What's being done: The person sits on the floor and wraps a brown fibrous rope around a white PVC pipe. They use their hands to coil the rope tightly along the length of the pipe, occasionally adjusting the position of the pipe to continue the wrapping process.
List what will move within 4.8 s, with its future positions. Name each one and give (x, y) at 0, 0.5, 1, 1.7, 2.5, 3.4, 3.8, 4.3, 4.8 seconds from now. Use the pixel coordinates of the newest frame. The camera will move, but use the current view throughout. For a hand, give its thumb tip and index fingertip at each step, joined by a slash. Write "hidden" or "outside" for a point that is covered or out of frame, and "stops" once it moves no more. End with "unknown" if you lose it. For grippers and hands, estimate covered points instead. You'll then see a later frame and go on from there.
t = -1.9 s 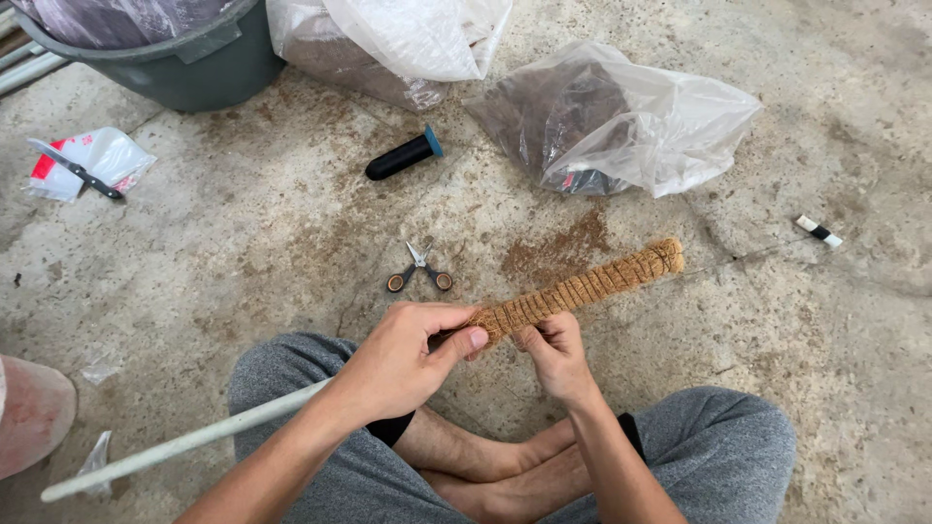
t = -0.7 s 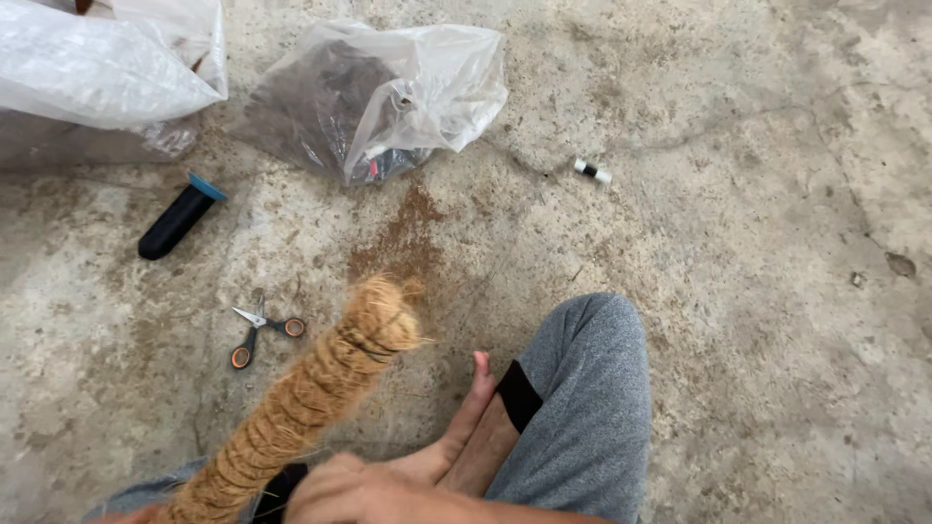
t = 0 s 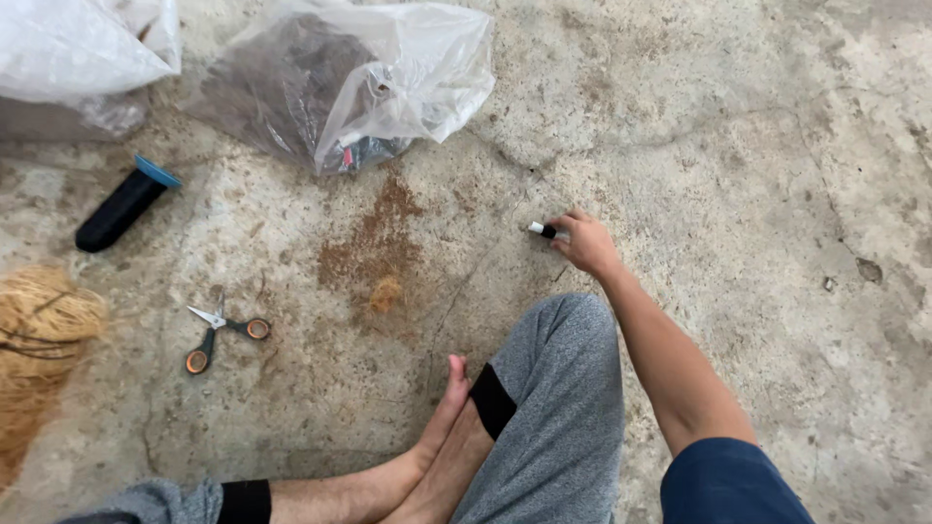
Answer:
white PVC pipe wrapped in brown coir fibre: (195, 428) (176, 378) (262, 405) outside outside (275, 446) outside outside (332, 515)
right hand: (556, 241)/(555, 223) (616, 316)/(602, 314) unknown

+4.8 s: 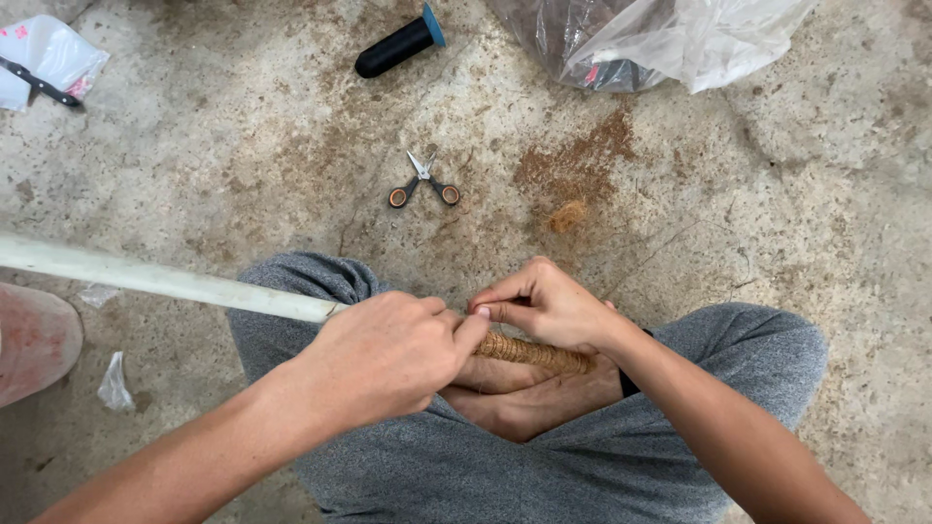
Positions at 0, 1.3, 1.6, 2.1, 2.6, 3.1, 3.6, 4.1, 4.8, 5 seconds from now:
white PVC pipe wrapped in brown coir fibre: (489, 345) (541, 354) (565, 357) (535, 258) (539, 234) (537, 230) (529, 234) (531, 232) (549, 219) (538, 226)
left hand: (434, 356)/(459, 324) (516, 370)/(550, 336) (538, 367)/(570, 330) (521, 275)/(536, 242) (520, 250)/(525, 239) (518, 255)/(523, 232) (492, 270)/(511, 231) (505, 260)/(506, 244) (513, 252)/(534, 229) (509, 256)/(522, 242)
right hand: (479, 316)/(466, 309) (581, 290)/(578, 306) (682, 161)/(671, 219) (584, 231)/(563, 212) (538, 261)/(543, 248) (531, 252)/(550, 262) (530, 251)/(546, 258) (516, 259)/(533, 265) (516, 256)/(527, 256) (520, 254)/(531, 255)

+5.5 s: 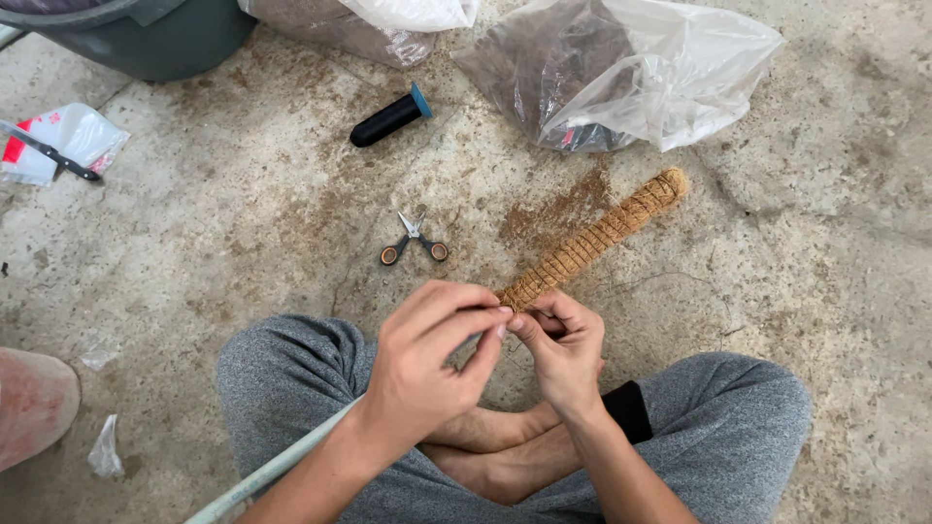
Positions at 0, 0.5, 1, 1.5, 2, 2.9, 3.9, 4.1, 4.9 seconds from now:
white PVC pipe wrapped in brown coir fibre: (517, 295) (519, 289) (519, 293) (512, 297) (511, 293) (498, 288) (453, 292) (446, 328) (481, 452)
left hand: (501, 327)/(501, 312) (495, 325)/(503, 302) (494, 323)/(494, 299) (491, 316)/(487, 300) (490, 335)/(501, 298) (483, 312)/(483, 297) (433, 310)/(434, 296) (421, 333)/(424, 336) (458, 443)/(458, 433)
right hand: (511, 316)/(522, 317) (513, 317)/(521, 312) (513, 315)/(517, 317) (512, 317)/(516, 322) (516, 314)/(521, 326) (502, 317)/(504, 323) (485, 481)/(461, 456) (488, 497)/(462, 482) (552, 328)/(523, 335)

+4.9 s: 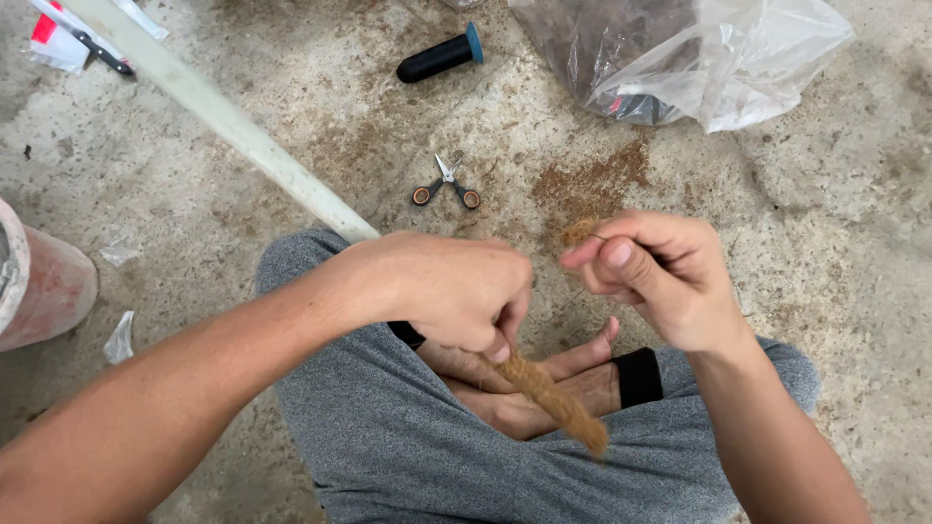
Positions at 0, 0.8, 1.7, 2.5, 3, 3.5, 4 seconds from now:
white PVC pipe wrapped in brown coir fibre: (513, 367) (524, 369) (538, 323) (580, 231) (575, 223) (573, 211) (553, 193)
left hand: (492, 355)/(490, 348) (509, 381)/(517, 361) (514, 325)/(531, 309) (559, 240)/(570, 231) (561, 230)/(566, 205) (565, 233)/(569, 190) (537, 207)/(533, 186)
right hand: (608, 250)/(575, 257) (524, 247)/(505, 267) (552, 282)/(520, 287) (642, 208)/(628, 208) (559, 248)/(587, 267) (565, 236)/(596, 264) (613, 212)/(586, 219)

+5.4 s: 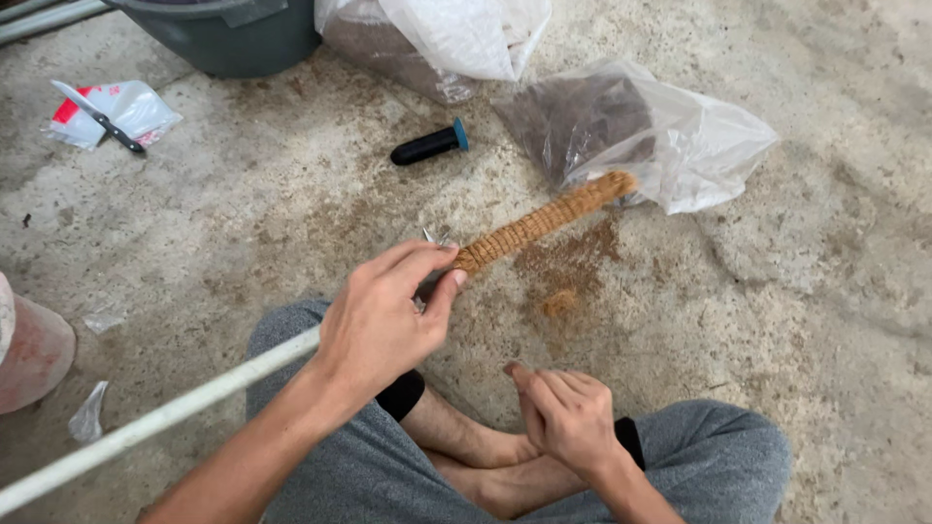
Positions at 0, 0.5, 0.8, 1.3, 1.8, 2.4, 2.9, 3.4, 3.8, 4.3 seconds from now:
white PVC pipe wrapped in brown coir fibre: (470, 259) (505, 371) (529, 425) (568, 464) (544, 425) (533, 399) (491, 319) (534, 361) (515, 344) (512, 369)
left hand: (456, 279)/(456, 259) (462, 388)/(473, 361) (479, 441)/(496, 418) (518, 485)/(549, 446) (506, 445)/(533, 411) (502, 415)/(522, 385) (473, 337)/(484, 302) (518, 377)/(524, 346) (503, 355)/(501, 342) (486, 378)/(492, 378)
right hand: (527, 379)/(519, 370) (573, 400)/(572, 397) (586, 402)/(593, 386) (541, 361)/(534, 362) (542, 337)/(538, 342) (620, 291)/(601, 283) (524, 344)/(511, 326) (519, 328)/(520, 325) (504, 367)/(511, 373) (549, 413)/(530, 381)

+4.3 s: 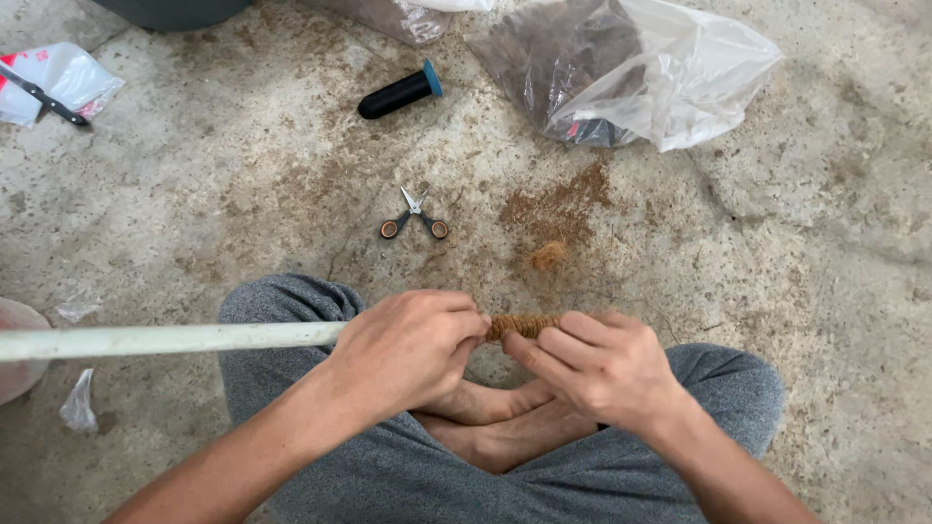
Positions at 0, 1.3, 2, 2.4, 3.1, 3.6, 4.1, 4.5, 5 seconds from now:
white PVC pipe wrapped in brown coir fibre: (498, 327) (449, 347) (364, 325) (308, 356) (552, 294) (558, 261) (524, 244) (518, 243) (495, 279)
left hand: (471, 338)/(477, 337) (426, 363)/(433, 349) (339, 345)/(341, 318) (284, 373)/(285, 354) (536, 312)/(537, 288) (541, 259)/(545, 253) (511, 237)/(517, 230) (509, 255)/(508, 244) (483, 272)/(488, 270)
right hand: (539, 369)/(517, 339) (587, 312)/(585, 311) (689, 256)/(684, 254) (712, 218)/(705, 214) (608, 265)/(583, 295) (663, 217)/(654, 249) (649, 233)/(622, 251) (538, 252)/(545, 232) (512, 280)/(503, 266)

